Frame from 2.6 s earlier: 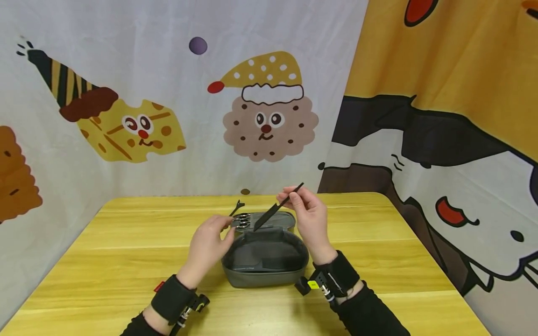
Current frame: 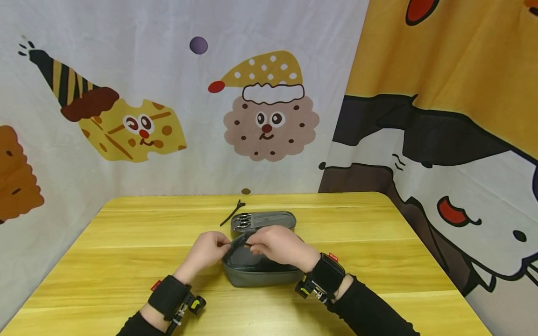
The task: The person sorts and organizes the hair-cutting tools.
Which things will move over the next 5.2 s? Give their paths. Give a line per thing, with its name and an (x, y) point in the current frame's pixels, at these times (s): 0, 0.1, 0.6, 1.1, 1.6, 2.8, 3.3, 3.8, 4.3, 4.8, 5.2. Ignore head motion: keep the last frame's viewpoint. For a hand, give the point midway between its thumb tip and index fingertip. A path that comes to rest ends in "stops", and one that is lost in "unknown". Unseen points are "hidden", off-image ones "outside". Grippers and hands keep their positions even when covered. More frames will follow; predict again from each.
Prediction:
black tail comb: (250, 247) (250, 248) (251, 251) (252, 253) (251, 256) (267, 257) stops
right hand: (249, 252) (249, 252) (248, 257) (250, 257) (250, 259) (263, 238) (281, 232) (293, 234) (298, 237) (298, 239) (299, 244)

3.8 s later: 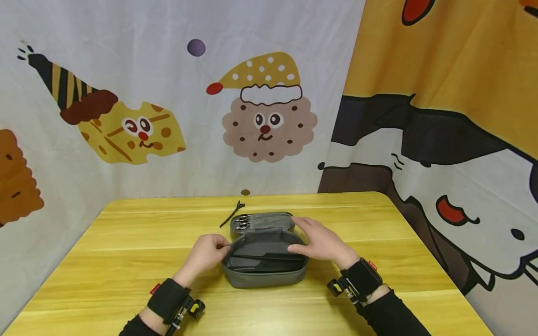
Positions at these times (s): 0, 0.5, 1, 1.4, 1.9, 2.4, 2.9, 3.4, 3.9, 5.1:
left hand: (231, 251) (231, 251) (231, 251) (231, 251) (230, 230) (226, 214) (226, 212) (226, 214) (226, 225) (227, 222)
right hand: (292, 235) (297, 237) (297, 239) (298, 245) stops

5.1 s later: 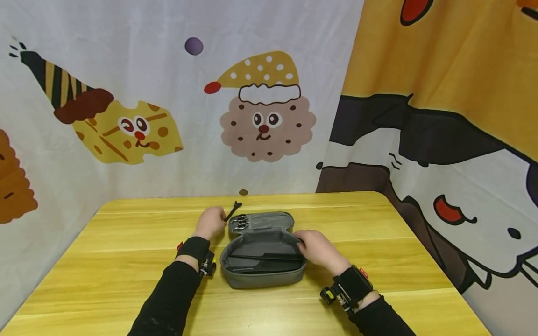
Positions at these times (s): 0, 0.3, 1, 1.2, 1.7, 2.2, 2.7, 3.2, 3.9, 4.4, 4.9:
black hair clip: (231, 213) (231, 213) (226, 200) (227, 197) (231, 196) (244, 198) (258, 207) (268, 214) (273, 217) (272, 218) (277, 220)
left hand: (225, 223) (219, 224) (220, 216) (220, 213) (227, 213) (239, 218) (253, 228) (262, 235) (266, 238) (266, 238) (254, 229)
right hand: (296, 244) (296, 244) (296, 244) (296, 243) (295, 244) (293, 219) (289, 207) (280, 208) (275, 214) (275, 215) (281, 212)

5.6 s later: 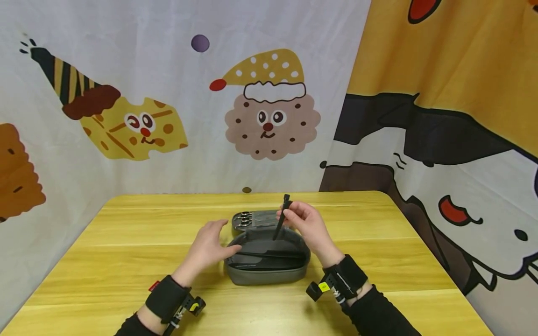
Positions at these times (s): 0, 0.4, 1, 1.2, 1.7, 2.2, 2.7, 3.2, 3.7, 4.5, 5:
black hair clip: (282, 217) (280, 219) (278, 223) (277, 224) (268, 228) (266, 237) (265, 239) (263, 243) (270, 248) stops
left hand: (234, 234) (232, 240) (233, 247) (233, 250) (232, 250) (232, 250) (232, 250) (232, 250) (232, 251) (232, 237) (227, 224)
right hand: (284, 212) (283, 215) (277, 220) (275, 222) (269, 231) (268, 238) (265, 239) (262, 239) (263, 235) (282, 217) (294, 207)

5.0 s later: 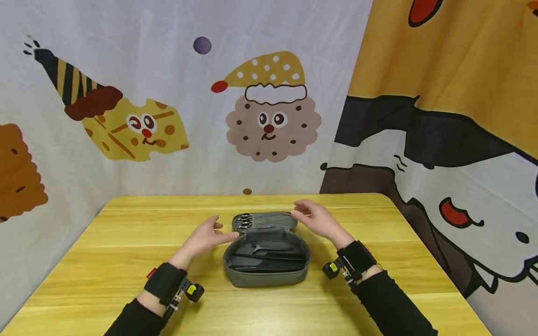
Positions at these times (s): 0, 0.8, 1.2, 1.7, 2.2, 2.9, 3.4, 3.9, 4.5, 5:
left hand: (228, 225) (233, 222) (236, 226) (237, 226) (237, 225) (239, 225) (238, 227) (238, 226) (239, 229) (241, 230)
right hand: (294, 209) (301, 212) (297, 215) (295, 219) (294, 218) (298, 211) (300, 212) (301, 215) (302, 220) (303, 227)

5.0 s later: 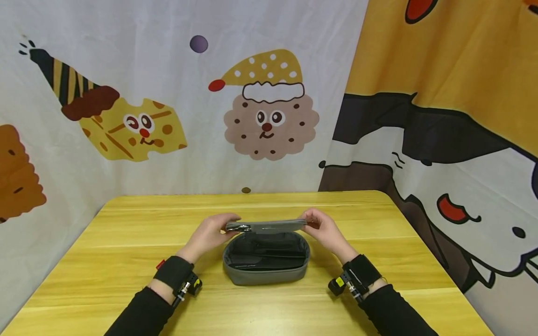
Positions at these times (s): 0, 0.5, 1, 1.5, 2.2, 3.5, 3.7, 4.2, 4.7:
gray tool case with lid: (266, 254) (266, 256) (266, 256) (266, 257) (266, 256) (267, 256) (267, 256) (267, 253) (261, 244)
left hand: (240, 228) (237, 229) (239, 227) (239, 233) (237, 235) (244, 255) (244, 257) (240, 254) (234, 237)
right hand: (302, 225) (304, 232) (303, 238) (304, 243) (303, 242) (292, 238) (293, 243) (296, 244) (292, 249)

